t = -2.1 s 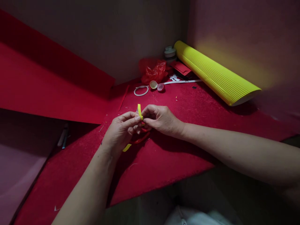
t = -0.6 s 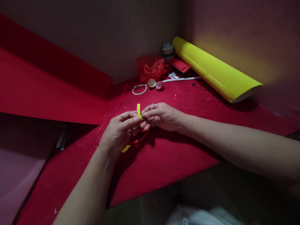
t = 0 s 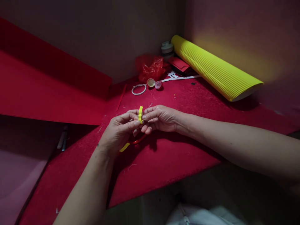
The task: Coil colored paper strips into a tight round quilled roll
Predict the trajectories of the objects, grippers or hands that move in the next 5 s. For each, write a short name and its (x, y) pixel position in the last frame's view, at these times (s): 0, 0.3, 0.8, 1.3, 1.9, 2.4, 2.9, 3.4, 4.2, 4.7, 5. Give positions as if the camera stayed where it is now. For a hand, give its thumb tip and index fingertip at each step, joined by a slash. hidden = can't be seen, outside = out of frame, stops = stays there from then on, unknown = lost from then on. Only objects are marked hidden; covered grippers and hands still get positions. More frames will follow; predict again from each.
yellow corrugated paper strip: (140, 114) (142, 115) (142, 115) (142, 115) (143, 116) (142, 116) (137, 112) (135, 111) (139, 113) (136, 112) (137, 110)
left hand: (142, 123)/(140, 122) (142, 124)/(140, 125) (142, 124)/(140, 123) (141, 124)/(140, 123) (142, 126)/(140, 126) (142, 125)/(141, 125) (137, 120)/(135, 122) (137, 120)/(137, 120) (138, 121)/(137, 123) (139, 118)/(138, 118) (142, 118)/(140, 119)
right hand: (143, 120)/(140, 119) (143, 124)/(141, 120) (144, 123)/(141, 119) (143, 123)/(141, 126) (145, 123)/(142, 126) (145, 121)/(142, 125) (143, 121)/(140, 119) (143, 120)/(140, 119) (143, 119)/(143, 122) (144, 116)/(141, 120) (142, 117)/(141, 120)

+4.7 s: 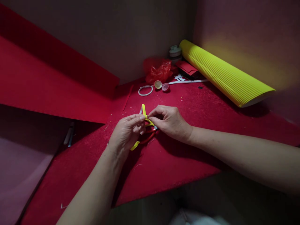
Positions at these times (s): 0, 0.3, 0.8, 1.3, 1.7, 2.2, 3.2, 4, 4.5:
yellow corrugated paper strip: (144, 112) (145, 111) (145, 108) (137, 111) (136, 103) (115, 111) (127, 114) (127, 114) (145, 117)
left hand: (148, 118)/(146, 119) (150, 118)/(147, 119) (151, 116)/(147, 120) (134, 125)/(132, 127) (115, 105)/(118, 104) (145, 114)/(149, 107) unknown
right hand: (151, 117)/(149, 120) (149, 117)/(148, 120) (149, 117)/(151, 120) (159, 111)/(163, 111) (158, 115)/(162, 114) (157, 113)/(156, 114) (150, 109)/(147, 111) (149, 116)/(146, 113) (149, 119)/(152, 115)

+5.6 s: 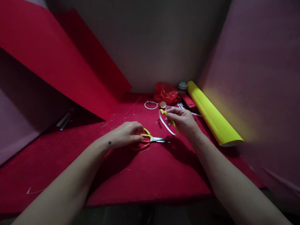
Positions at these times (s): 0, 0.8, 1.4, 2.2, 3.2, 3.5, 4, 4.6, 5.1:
yellow corrugated paper strip: (168, 128) (164, 130) (165, 130) (164, 130) (165, 131) (167, 133) (157, 134) (151, 130) (151, 130)
scissors with red and yellow handles: (150, 139) (139, 132) (146, 126) (147, 127) (146, 129) (136, 122) (116, 131) stops
left hand: (143, 135)/(144, 134) (132, 139)/(132, 138) (144, 137)/(140, 136) (144, 136)/(140, 134) (143, 137)/(139, 137) (134, 129)/(129, 130) (151, 128)/(151, 132) (145, 121)/(143, 127) (149, 128)/(148, 131)
right hand: (167, 115)/(167, 114) (169, 112)/(170, 112) (166, 116)/(166, 115) (164, 119)/(165, 118) (162, 119)/(164, 120) (161, 121)/(161, 119) (151, 132)/(149, 122) (151, 131)/(152, 132) (150, 131)/(152, 133)

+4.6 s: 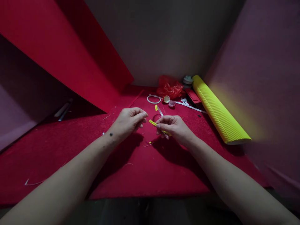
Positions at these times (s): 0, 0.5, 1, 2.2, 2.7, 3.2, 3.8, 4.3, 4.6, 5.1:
yellow corrugated paper strip: (155, 124) (155, 125) (155, 124) (161, 128) (162, 129) (163, 131) (164, 132) (163, 129) (184, 114) (192, 125)
left hand: (149, 115)/(147, 121) (153, 123)/(151, 126) (152, 122)/(152, 124) (153, 122)/(153, 121) (153, 123)/(154, 124) (153, 122)/(155, 123) (155, 123)/(155, 124) (154, 122)/(157, 123) stops

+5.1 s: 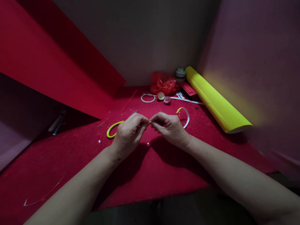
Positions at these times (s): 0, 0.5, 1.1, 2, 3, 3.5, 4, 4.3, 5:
yellow corrugated paper strip: (187, 120) (192, 124) (191, 127) (168, 141) (176, 149) (175, 150) (174, 161) (177, 159) (179, 158)
right hand: (151, 123)/(150, 125) (153, 122)/(150, 121) (150, 125)/(147, 125) (151, 126)/(148, 126) (151, 125)/(149, 126) (152, 125)/(147, 126) (149, 131)/(148, 127) (151, 127)/(147, 127) (151, 125)/(148, 125)

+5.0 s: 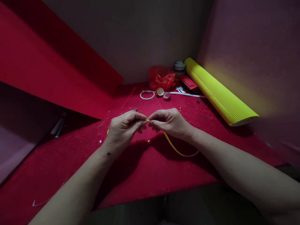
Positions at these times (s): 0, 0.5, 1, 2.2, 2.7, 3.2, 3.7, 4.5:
yellow corrugated paper strip: (181, 154) (181, 155) (180, 153) (184, 151) (186, 150) (185, 152) (183, 152) (179, 154)
right hand: (150, 122)/(147, 123) (151, 122)/(147, 123) (151, 122)/(149, 121) (152, 122)/(151, 125) (150, 123)/(150, 124) (151, 124)/(151, 124) (151, 125)/(151, 126) (152, 125)/(151, 127)

